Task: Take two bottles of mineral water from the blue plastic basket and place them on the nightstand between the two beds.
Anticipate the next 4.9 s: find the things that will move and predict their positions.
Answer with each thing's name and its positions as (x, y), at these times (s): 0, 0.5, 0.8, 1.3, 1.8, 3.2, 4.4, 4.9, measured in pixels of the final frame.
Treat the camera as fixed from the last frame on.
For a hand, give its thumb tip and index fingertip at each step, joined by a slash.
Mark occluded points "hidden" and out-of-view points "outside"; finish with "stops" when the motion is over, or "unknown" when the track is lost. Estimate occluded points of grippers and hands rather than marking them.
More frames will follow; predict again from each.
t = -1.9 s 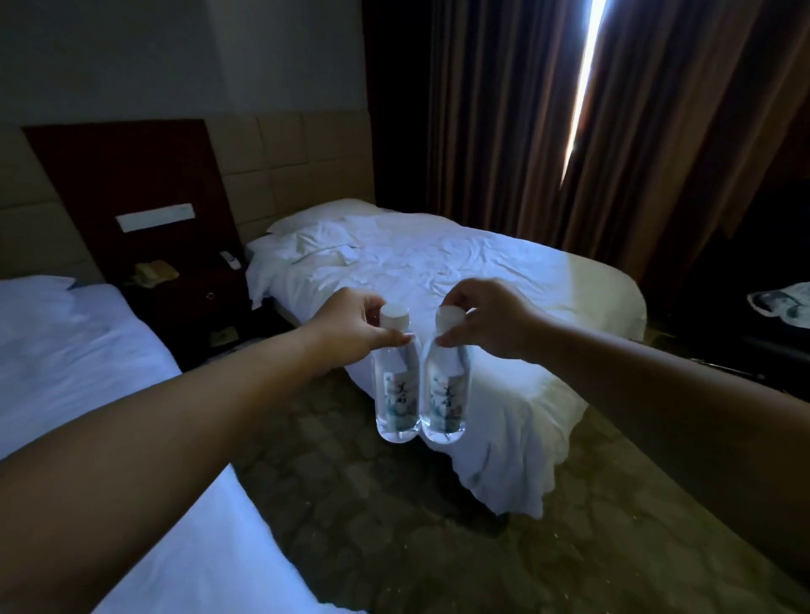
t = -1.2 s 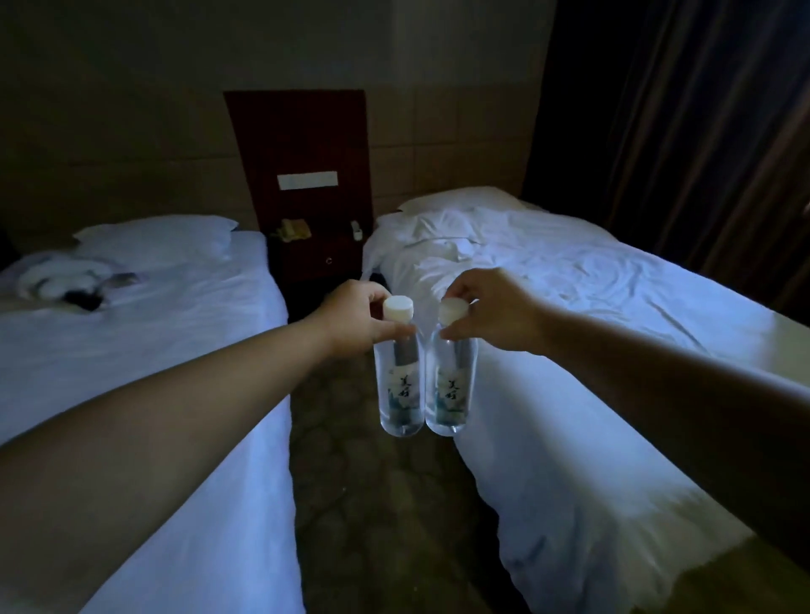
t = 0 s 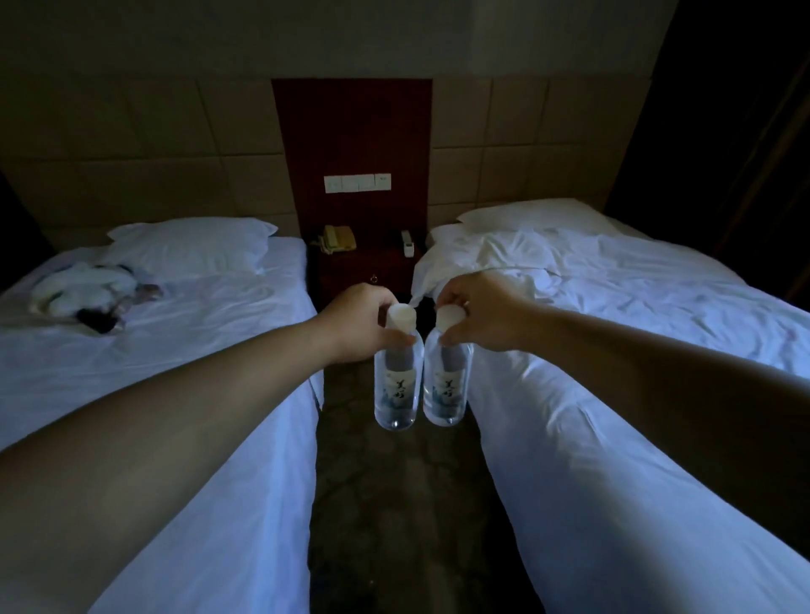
clear water bottle with white cap: (399, 370) (382, 295) (401, 251) (410, 216) (380, 195) (385, 166) (357, 185) (358, 200)
clear water bottle with white cap: (447, 368) (418, 294) (432, 249) (435, 218) (401, 191) (399, 163) (368, 182) (367, 200)
left hand: (418, 338)/(406, 322) (396, 273)/(384, 264) (410, 231)/(400, 226) (414, 199)/(407, 195) (384, 178)/(378, 177) (387, 157)/(379, 156) (360, 182)/(357, 183) (361, 197)/(357, 200)
right hand: (436, 342)/(435, 309) (407, 276)/(405, 254) (422, 234)/(417, 217) (426, 204)/(425, 192) (395, 180)/(394, 170) (395, 155)/(393, 149) (369, 179)/(369, 176) (368, 197)/(369, 196)

